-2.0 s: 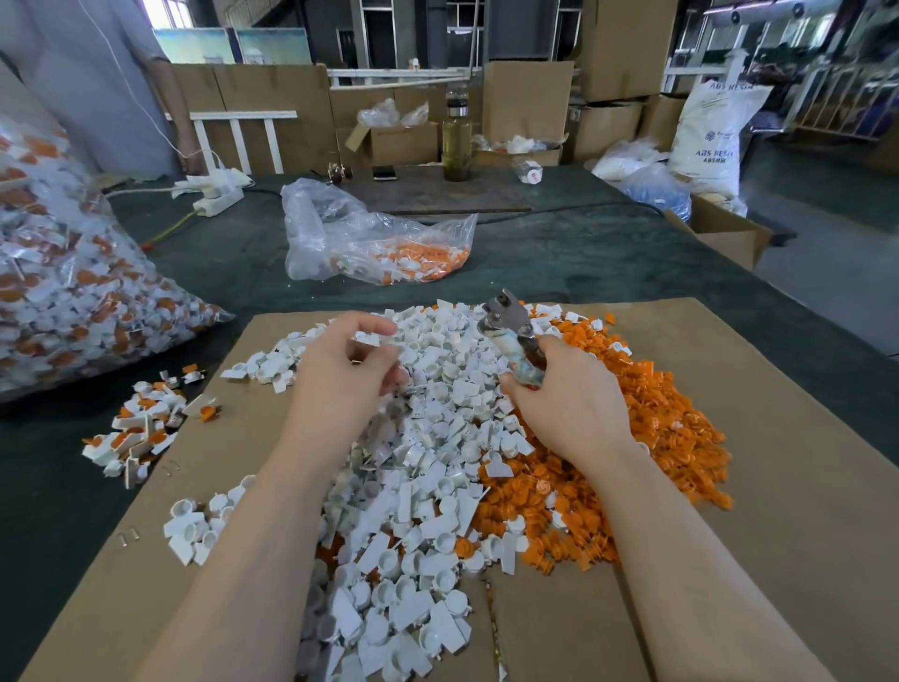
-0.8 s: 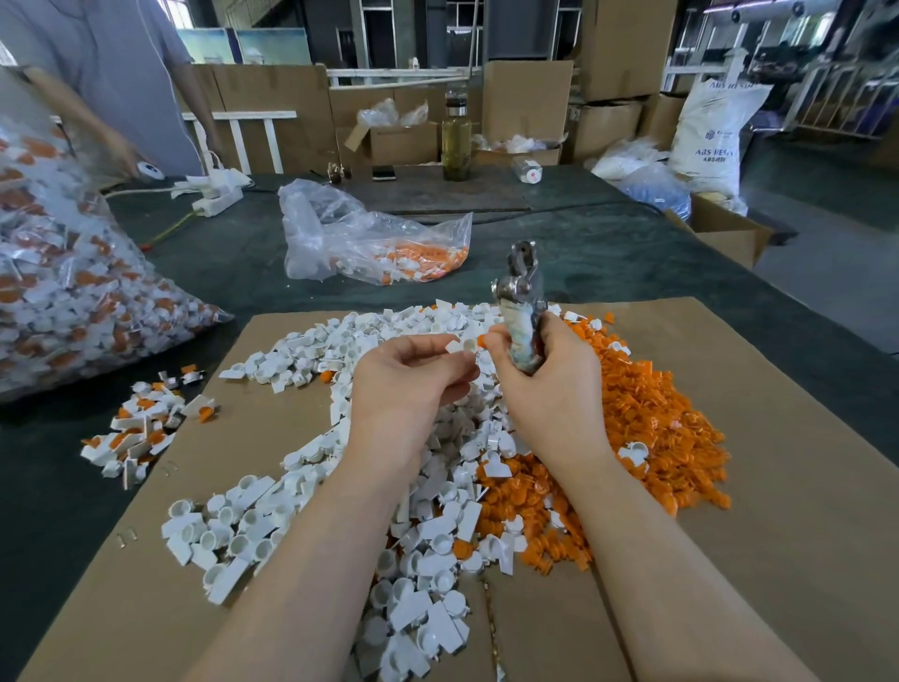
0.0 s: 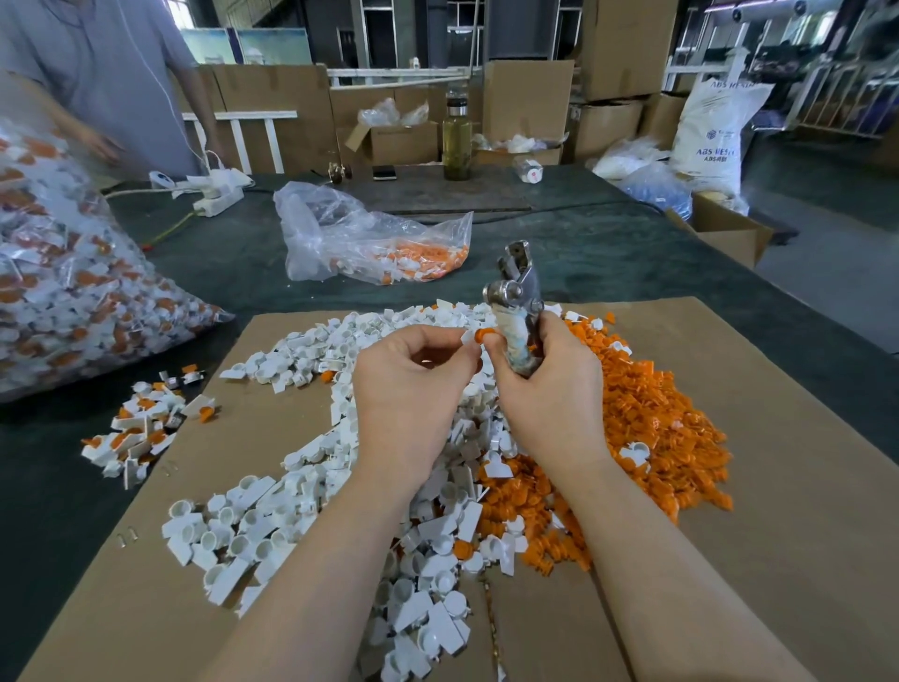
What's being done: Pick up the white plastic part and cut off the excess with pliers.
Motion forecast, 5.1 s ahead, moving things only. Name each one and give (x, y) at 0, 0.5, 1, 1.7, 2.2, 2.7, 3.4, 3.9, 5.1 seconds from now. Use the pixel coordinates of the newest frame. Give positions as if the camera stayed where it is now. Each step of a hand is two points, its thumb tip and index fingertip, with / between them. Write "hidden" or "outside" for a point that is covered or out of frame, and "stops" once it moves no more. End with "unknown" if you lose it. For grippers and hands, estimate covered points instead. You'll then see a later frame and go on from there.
metal pliers with taped handle: (517, 309) (503, 315) (492, 341) (485, 354) (513, 332) (540, 331) (543, 371) (550, 351) (507, 313)
white plastic part: (469, 337) (463, 340) (439, 329) (434, 323) (303, 345) hidden hidden hidden hidden
small orange plastic cap: (483, 335) (479, 339) (453, 327) (446, 323) hidden hidden hidden hidden hidden
left hand: (476, 341)/(472, 334) (475, 337)/(469, 335) (444, 330)/(445, 328) (441, 328)/(441, 325) (325, 344)/(315, 337) (185, 414)/(183, 403) (354, 381)/(354, 377) (346, 400)/(360, 398) (473, 357)/(484, 345)
right hand: (485, 332)/(504, 339) (479, 349)/(490, 342) (477, 389)/(481, 372) (482, 396)/(480, 395) (509, 372)/(516, 374) (539, 366)/(551, 370) (556, 399)/(575, 382) (555, 377)/(578, 385) (471, 345)/(489, 337)

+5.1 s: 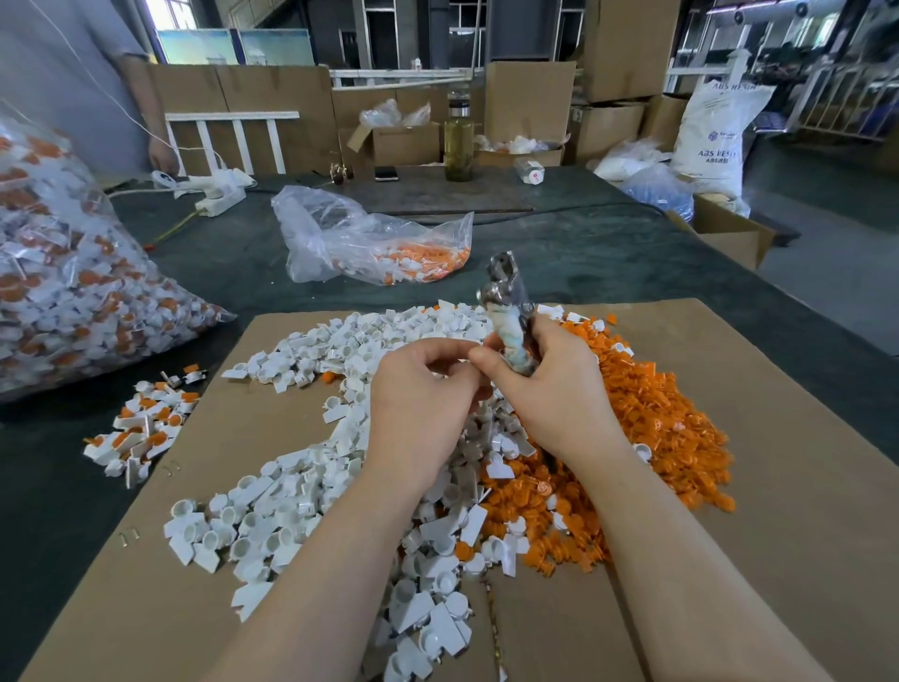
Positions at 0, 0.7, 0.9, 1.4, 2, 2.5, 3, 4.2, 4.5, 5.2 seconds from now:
metal pliers with taped handle: (508, 314) (524, 312) (515, 314) (520, 312) (514, 312) (508, 314) (510, 330) (497, 352) (539, 345) (546, 370)
white plastic part: hidden (465, 353) (463, 347) (467, 338) (472, 340) (471, 343) (441, 330) (384, 327) hidden hidden
small orange plastic cap: hidden (490, 339) (484, 343) (483, 337) (488, 339) (488, 342) (456, 329) (398, 328) hidden hidden
left hand: (474, 358)/(485, 346) (481, 364)/(465, 334) (475, 357)/(462, 333) (477, 349)/(467, 337) (484, 343)/(478, 335) (484, 340)/(478, 339) (448, 332)/(446, 327) (392, 327)/(385, 322) (224, 383)/(223, 378) (338, 393)/(328, 407)
right hand: (472, 346)/(490, 338) (491, 338)/(505, 336) (486, 342)/(500, 338) (485, 337)/(501, 337) (485, 339)/(497, 333) (486, 349)/(494, 344) (493, 375)/(497, 362) (491, 391)/(505, 389) (542, 370)/(556, 376) (561, 397)/(578, 387)

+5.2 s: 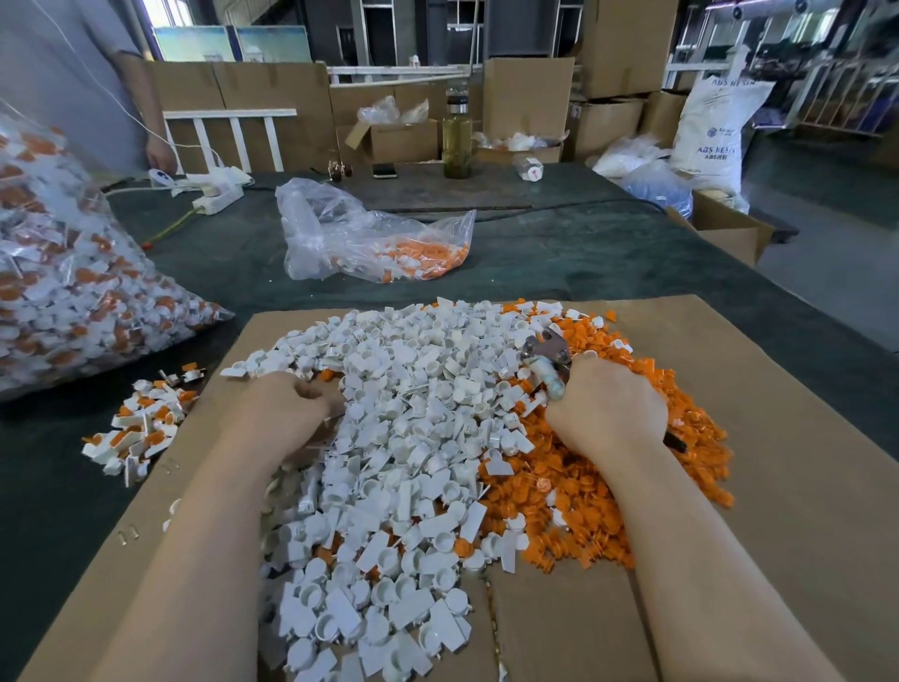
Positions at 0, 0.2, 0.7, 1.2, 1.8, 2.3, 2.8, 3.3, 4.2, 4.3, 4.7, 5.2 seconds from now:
metal pliers with taped handle: (545, 367) (542, 370) (550, 326) (546, 299) (528, 304) (527, 304) (523, 307) (519, 308) (498, 350) (502, 344) (507, 313) (511, 322)
white plastic part: hidden hidden (409, 330) (452, 338) (466, 338) (470, 336) (469, 337) (470, 339) (439, 325) (440, 325) (463, 344) (455, 338)
small orange plastic cap: hidden hidden hidden (515, 333) (484, 334) (487, 332) (484, 333) (484, 334) (455, 323) (455, 324) (478, 343) (470, 338)
left hand: (337, 390)/(327, 405) (339, 397)/(339, 399) (417, 337)/(412, 320) (464, 344)/(454, 338) (479, 347)/(469, 339) (479, 346)/(472, 335) (479, 346)/(469, 338) (479, 344)/(473, 338) (449, 326)/(444, 325) (452, 329)/(447, 328) (473, 343)/(464, 346) (465, 340)/(458, 341)
right hand: (559, 394)/(577, 383) (556, 396)/(571, 383) (535, 357)/(551, 363) (511, 335)/(517, 330) (487, 332)/(497, 330) (485, 331)/(500, 331) (482, 334)/(500, 331) (479, 336)/(495, 330) (483, 401)/(485, 385) (479, 392)/(487, 379) (478, 345)/(487, 332) (486, 359)/(490, 345)

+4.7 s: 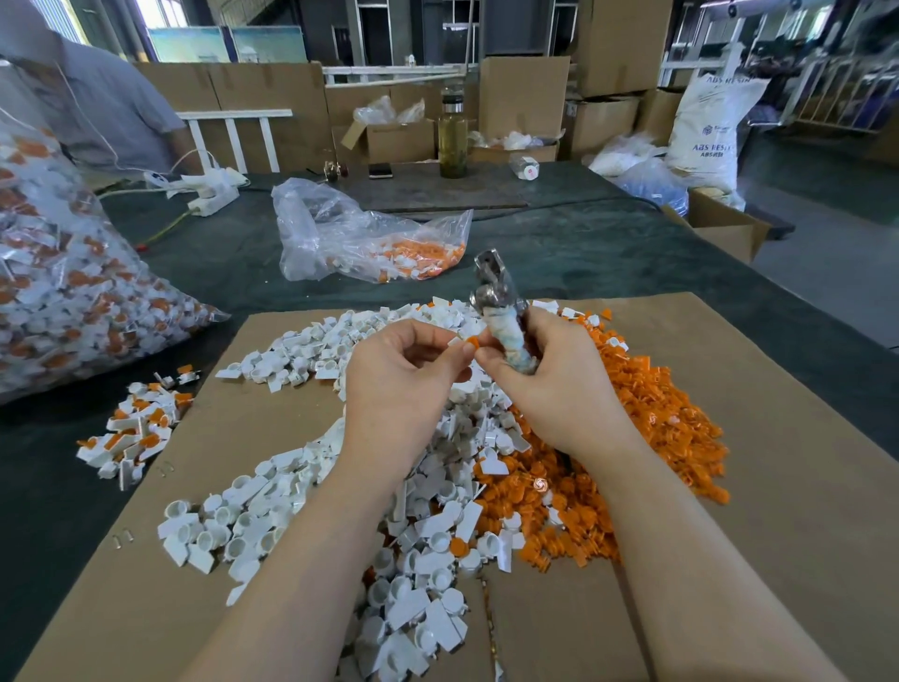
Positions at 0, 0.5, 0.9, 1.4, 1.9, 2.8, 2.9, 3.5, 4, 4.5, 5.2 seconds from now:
metal pliers with taped handle: (501, 312) (506, 320) (493, 350) (487, 356) (508, 339) (540, 369) (537, 371) (532, 356) (522, 369) (521, 384) (523, 303)
white plastic part: (458, 343) (450, 337) (438, 325) (435, 324) (303, 336) hidden hidden hidden hidden hidden hidden
small orange plastic cap: (473, 342) (465, 337) (453, 324) (449, 325) hidden hidden hidden hidden hidden hidden hidden
white plastic part: hidden hidden hidden hidden hidden hidden hidden hidden (373, 351) (381, 339) (461, 348)
left hand: (468, 343)/(459, 345) (460, 339)/(454, 340) (448, 331)/(446, 329) (443, 332)/(443, 330) (308, 334)/(304, 335) (350, 380)/(342, 389) (358, 383)/(352, 380) (361, 366)/(356, 356) (382, 339)/(381, 343) (389, 350)/(386, 333) (478, 357)/(479, 349)
right hand: (473, 344)/(482, 331) (482, 358)/(486, 344) (475, 400)/(485, 387) (489, 394)/(485, 396) (503, 374)/(528, 377) (558, 400)/(572, 398) (554, 401)/(567, 399) (534, 388)/(553, 392) (526, 392)/(543, 396) (528, 419)/(543, 411) (486, 334)/(489, 318)

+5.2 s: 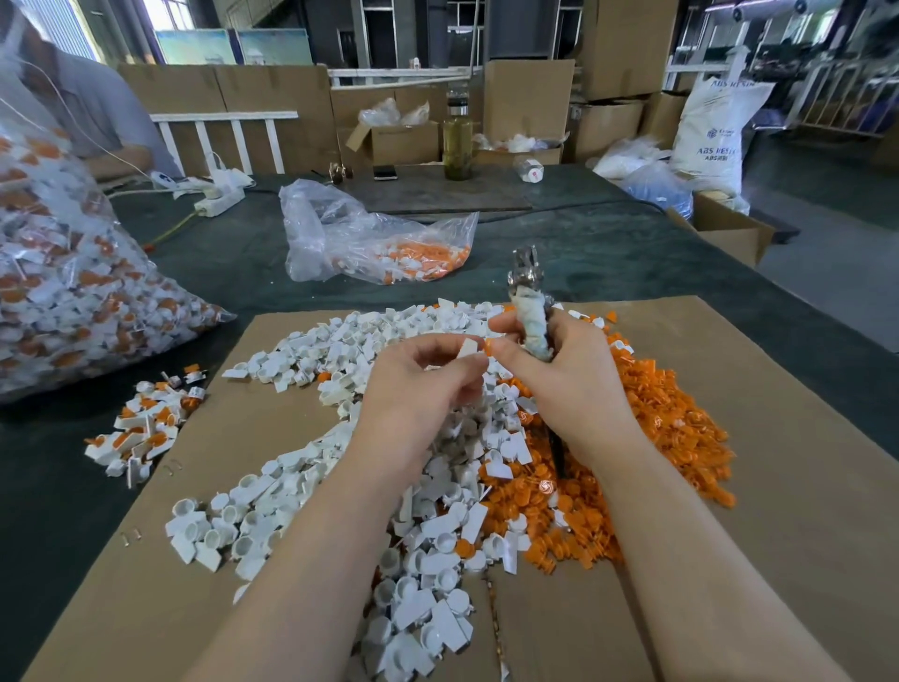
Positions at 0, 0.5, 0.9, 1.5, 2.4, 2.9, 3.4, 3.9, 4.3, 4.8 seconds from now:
metal pliers with taped handle: (530, 305) (520, 310) (527, 308) (523, 307) (501, 315) (497, 348) (493, 355) stops
white plastic part: (468, 349) (452, 338) (450, 335) (463, 335) (459, 339) (439, 325) (439, 323) (439, 326) (440, 325) (419, 315)
small orange plastic cap: (487, 347) (482, 346) (485, 345) (482, 331) (476, 339) (454, 323) (454, 323) (454, 326) (455, 325) (431, 316)
left hand: (484, 359)/(486, 350) (472, 346)/(474, 337) (471, 341)/(458, 336) (477, 342)/(471, 340) (470, 335)/(464, 345) (449, 328)/(447, 327) (449, 330)/(447, 329) (451, 330)/(449, 332) (446, 331)/(446, 333) (424, 321)/(422, 321)
right hand: (492, 335)/(496, 319) (486, 340)/(486, 325) (489, 342)/(503, 341) (485, 328)/(500, 327) (482, 352)/(485, 340) (478, 396)/(483, 382) (489, 404)/(480, 396) (476, 403)/(472, 391) (478, 398)/(476, 394) (482, 391)/(489, 384)

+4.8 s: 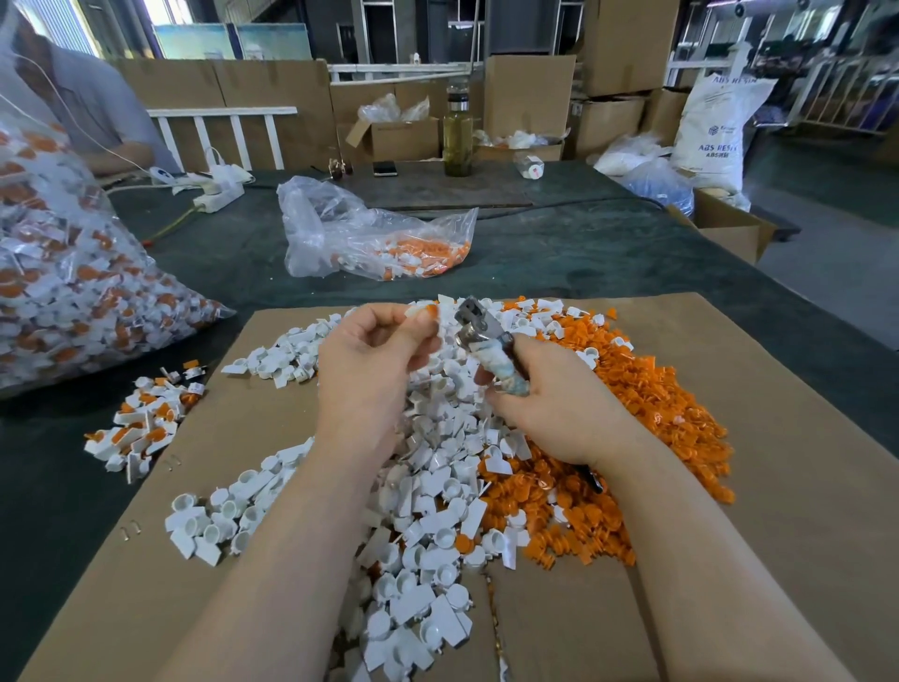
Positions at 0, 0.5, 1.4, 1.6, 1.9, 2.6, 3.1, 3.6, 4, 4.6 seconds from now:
metal pliers with taped handle: (490, 347) (505, 347) (481, 351) (469, 356) (470, 351) (564, 339) (517, 347) (513, 350) (520, 324) (523, 332)
white plastic part: (419, 309) (331, 342) (201, 390) stops
small orange plastic cap: (431, 311) (341, 346) (207, 399) stops
white plastic part: hidden hidden hidden hidden hidden hidden (389, 355) (412, 357) (428, 356) (435, 357)
left hand: (424, 316)/(422, 316) (204, 402)/(202, 386) (473, 323)/(459, 349) (452, 313)/(440, 351) (445, 311)/(437, 349) (366, 366)/(344, 362) (398, 355)/(387, 346) (425, 360)/(409, 351) (427, 361)/(419, 349) (432, 355)/(441, 340)
right hand: (482, 387)/(489, 380) (495, 379)/(518, 376) (487, 391)/(497, 357) (487, 406)/(492, 362) (493, 411)/(490, 355) (591, 390)/(629, 371) (552, 383)/(564, 388) (543, 377)/(557, 372) (525, 368)/(539, 371) (545, 369)/(552, 383)

